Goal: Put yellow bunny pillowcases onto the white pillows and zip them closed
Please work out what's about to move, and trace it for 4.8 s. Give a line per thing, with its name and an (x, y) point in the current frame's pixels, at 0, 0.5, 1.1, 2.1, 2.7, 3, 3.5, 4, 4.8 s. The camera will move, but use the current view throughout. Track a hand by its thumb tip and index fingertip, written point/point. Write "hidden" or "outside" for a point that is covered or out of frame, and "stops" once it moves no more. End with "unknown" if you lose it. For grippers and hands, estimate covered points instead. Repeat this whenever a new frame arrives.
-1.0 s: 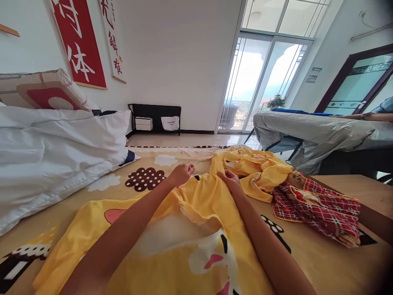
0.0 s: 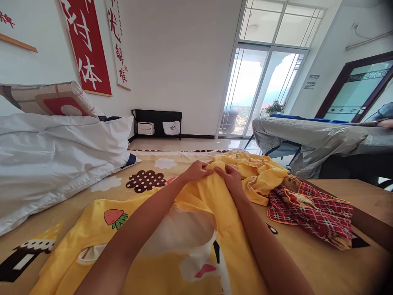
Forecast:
yellow bunny pillowcase: (172, 261) (175, 263) (174, 263) (173, 266) (171, 268) (172, 270) stops
white pillow insert: (178, 231) (181, 231) (180, 233) (178, 236) (176, 240) (177, 240) stops
left hand: (214, 172)/(210, 174) (215, 168)/(210, 168) (213, 166)/(211, 171) (215, 166)/(215, 163) (216, 173)/(215, 165) (220, 168)/(216, 167) (219, 169)/(215, 166) (218, 166)/(215, 166) (219, 163)/(213, 165)
right hand: (215, 168)/(216, 169) (224, 179)/(227, 188) (229, 186)/(228, 196) (217, 171)/(216, 174) (215, 167)/(216, 169) (217, 164)/(217, 168) (221, 165)/(220, 166) (219, 172)/(219, 175) (224, 197)/(223, 192)

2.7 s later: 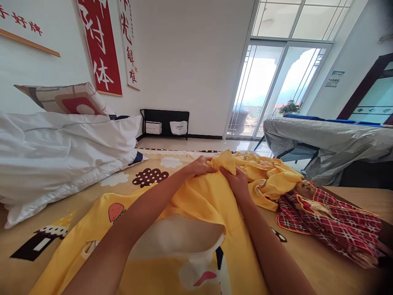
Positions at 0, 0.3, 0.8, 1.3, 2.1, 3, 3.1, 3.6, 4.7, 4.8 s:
yellow bunny pillowcase: (172, 264) (173, 266) (172, 267) (173, 265) (174, 267) (175, 276) (168, 272) (159, 265) (162, 259) (165, 258)
white pillow insert: (178, 238) (179, 238) (178, 236) (178, 235) (180, 235) (173, 250) (167, 242) (165, 237) (168, 238) (168, 240)
left hand: (221, 174)/(220, 165) (226, 168)/(222, 168) (225, 169)/(220, 167) (224, 166)/(220, 166) (225, 164)/(218, 166) (181, 174)/(181, 166) (159, 186)/(156, 190) (148, 202)/(153, 189) (165, 187)/(161, 193) (165, 187)/(158, 196)
right hand: (220, 167)/(221, 170) (222, 165)/(223, 168) (227, 165)/(226, 167) (225, 173)/(225, 176) (228, 198)/(228, 194) (228, 163)/(229, 166) (228, 163)/(229, 167) (222, 166)/(224, 170) (223, 169)/(225, 172) (224, 169)/(226, 173)

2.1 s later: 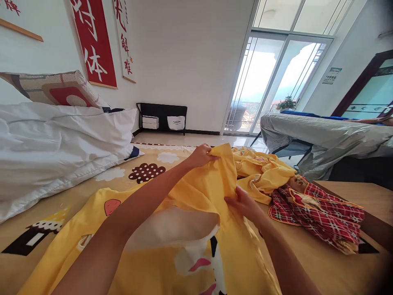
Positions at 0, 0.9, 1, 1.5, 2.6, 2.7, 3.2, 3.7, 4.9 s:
yellow bunny pillowcase: (169, 258) (170, 267) (163, 263) (155, 256) (158, 251) (160, 250) (162, 253) (162, 250) (149, 228)
white pillow insert: (175, 228) (168, 242) (163, 235) (161, 229) (164, 231) (164, 233) (164, 238) (163, 231) (144, 193)
left hand: (221, 158)/(215, 160) (177, 168)/(177, 160) (155, 180)/(152, 185) (143, 197)/(149, 184) (161, 181)/(157, 187) (161, 182)/(154, 190) (146, 178)/(140, 188) (144, 185)/(136, 187) unknown
right hand: (223, 192)/(224, 187) (224, 157)/(225, 161) (224, 157)/(225, 161) (219, 161)/(220, 164) (219, 163)/(221, 167) (220, 164)/(222, 167) (217, 164)/(219, 167) (219, 162)/(222, 166) (206, 198)/(207, 209)

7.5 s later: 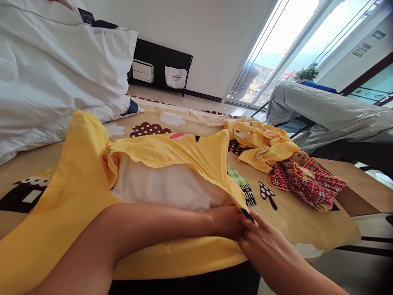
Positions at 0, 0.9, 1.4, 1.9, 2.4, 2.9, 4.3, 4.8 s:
yellow bunny pillowcase: (135, 221) (136, 215) (144, 212) (149, 216) (139, 217) (139, 215) (139, 216) (135, 215)
white pillow insert: (163, 187) (163, 187) (164, 188) (168, 189) (170, 189) (169, 190) (171, 190) (162, 186)
left hand: (238, 226)/(234, 229) (225, 223)/(225, 214) (223, 221)/(222, 206) (234, 226)/(242, 202) (237, 212)/(231, 207) (233, 211)/(224, 214) (240, 230)/(230, 226) unknown
right hand: (241, 239)/(242, 250) (250, 242)/(250, 253) (237, 249)/(239, 237) (243, 218)/(248, 231) (247, 210)/(247, 217) (239, 235)/(245, 246) (250, 229)/(256, 246) (258, 246)/(261, 265)

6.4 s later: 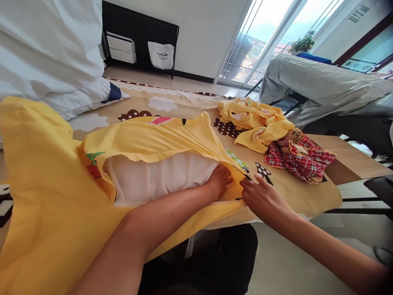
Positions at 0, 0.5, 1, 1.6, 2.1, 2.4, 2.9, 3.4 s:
yellow bunny pillowcase: (117, 209) (113, 207) (114, 208) (119, 205) (118, 210) (120, 212) (120, 212) (138, 214)
white pillow insert: (160, 179) (157, 177) (156, 177) (157, 174) (156, 177) (155, 177) (155, 176) (157, 165)
left hand: (228, 187)/(229, 181) (229, 194)/(230, 194) (229, 193)/(228, 193) (234, 191)/(234, 194) (234, 188)/(233, 186) (230, 191)/(234, 182) (229, 192)/(232, 188) (198, 194)/(202, 197)
right hand: (248, 194)/(248, 198) (248, 199)/(253, 208) (248, 199)/(253, 207) (242, 193)/(245, 202) (252, 194)/(251, 203) (252, 200)/(252, 210) (254, 199)/(255, 213) (247, 172)/(244, 168)

